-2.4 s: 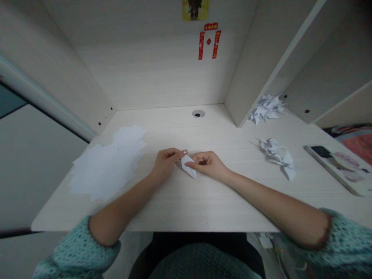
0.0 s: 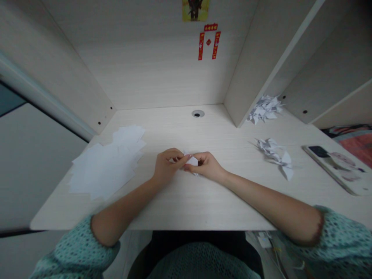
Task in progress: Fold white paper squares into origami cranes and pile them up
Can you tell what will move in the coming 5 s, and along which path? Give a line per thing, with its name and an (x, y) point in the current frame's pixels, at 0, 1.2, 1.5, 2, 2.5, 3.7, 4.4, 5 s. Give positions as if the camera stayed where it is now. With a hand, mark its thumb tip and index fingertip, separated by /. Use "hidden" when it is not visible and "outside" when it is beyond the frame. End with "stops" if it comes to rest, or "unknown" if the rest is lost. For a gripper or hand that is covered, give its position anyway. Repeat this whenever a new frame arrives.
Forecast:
white partly folded origami paper: (191, 161) (182, 154) (183, 154) (181, 152) (173, 148) (189, 150) stops
left hand: (191, 157)/(185, 165) (180, 145)/(180, 153) (179, 144)/(179, 154) (177, 143)/(176, 154) (169, 139)/(169, 151) (185, 152)/(186, 147) (186, 154)/(187, 150) (186, 153)/(187, 151)
right hand: (184, 167)/(185, 170) (185, 161)/(182, 167) (185, 161)/(183, 169) (186, 161)/(186, 172) (187, 166)/(185, 175) (193, 154)/(189, 144) (192, 156)/(189, 150) (193, 151)/(191, 151)

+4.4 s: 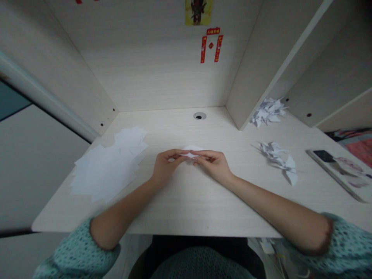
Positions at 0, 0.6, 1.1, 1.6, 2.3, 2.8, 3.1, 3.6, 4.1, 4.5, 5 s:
left hand: (188, 157)/(189, 153) (188, 156)/(189, 154) (188, 154)/(187, 152) (187, 154)/(186, 151) (186, 154)/(186, 152) (186, 153)/(185, 148) (186, 153)/(185, 148) (185, 153)/(184, 147) (185, 152)/(184, 147) (186, 152)/(185, 148) (185, 153)/(183, 144)
right hand: (194, 160)/(191, 153) (195, 154)/(193, 154) (196, 154)/(194, 153) (197, 153)/(195, 152) (197, 152)/(196, 151) (197, 153)/(196, 151) (197, 153)/(196, 150) (198, 153)/(196, 150) (198, 152)/(197, 150) stops

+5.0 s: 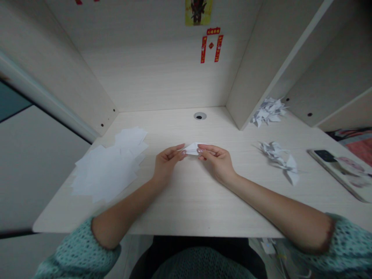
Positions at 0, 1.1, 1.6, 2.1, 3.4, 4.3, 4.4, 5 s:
white partly folded origami paper: (192, 149) (191, 152) (191, 152) (191, 152) (195, 152) (195, 151) (194, 152) (191, 156)
left hand: (186, 153)/(183, 145) (191, 157)/(188, 147) (191, 156)/(188, 148) (191, 156)/(188, 147) (193, 159)/(190, 150) (193, 158)/(190, 150) (193, 158)/(191, 150) (188, 155)/(171, 136)
right hand: (199, 151)/(198, 147) (195, 155)/(195, 154) (195, 155)/(195, 154) (195, 156)/(197, 155) (198, 153)/(207, 153) (199, 152)/(206, 153) (199, 152)/(204, 151) (190, 167)/(191, 156)

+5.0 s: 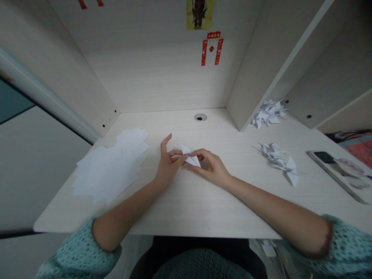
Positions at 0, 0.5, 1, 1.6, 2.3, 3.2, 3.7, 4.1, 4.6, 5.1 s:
left hand: (188, 156)/(171, 137) (191, 160)/(190, 149) (190, 159)/(190, 152) (193, 160)/(192, 155) (188, 156)/(188, 155) stops
right hand: (190, 168)/(192, 157) (194, 159)/(193, 153) (195, 159)/(192, 154) (196, 158)/(193, 156) (195, 158)/(194, 155) (196, 156)/(195, 155) (197, 154)/(196, 152) (196, 157)/(195, 151) stops

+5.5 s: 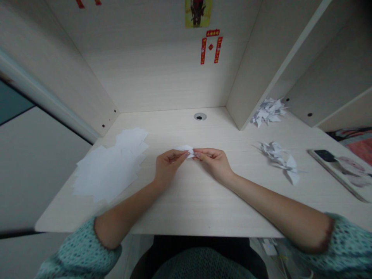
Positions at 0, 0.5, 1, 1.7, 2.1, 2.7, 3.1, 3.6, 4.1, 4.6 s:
left hand: (188, 155)/(188, 153) (188, 154)/(187, 152) (188, 155)/(185, 148) (190, 156)/(187, 155) (188, 153)/(180, 152) (189, 156)/(179, 145) (190, 157)/(179, 145) (189, 156)/(183, 146) (192, 159)/(185, 149) (187, 154)/(179, 147)

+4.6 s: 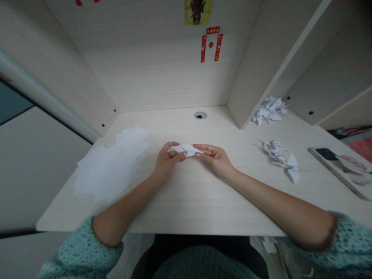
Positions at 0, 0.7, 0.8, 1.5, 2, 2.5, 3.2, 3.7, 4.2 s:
left hand: (187, 153)/(180, 146) (189, 155)/(183, 146) (190, 156)/(184, 147) (189, 155)/(182, 138) (189, 156)/(190, 150) (188, 155)/(189, 153) (188, 155)/(189, 154) (190, 155)/(191, 154) (188, 154)/(188, 153)

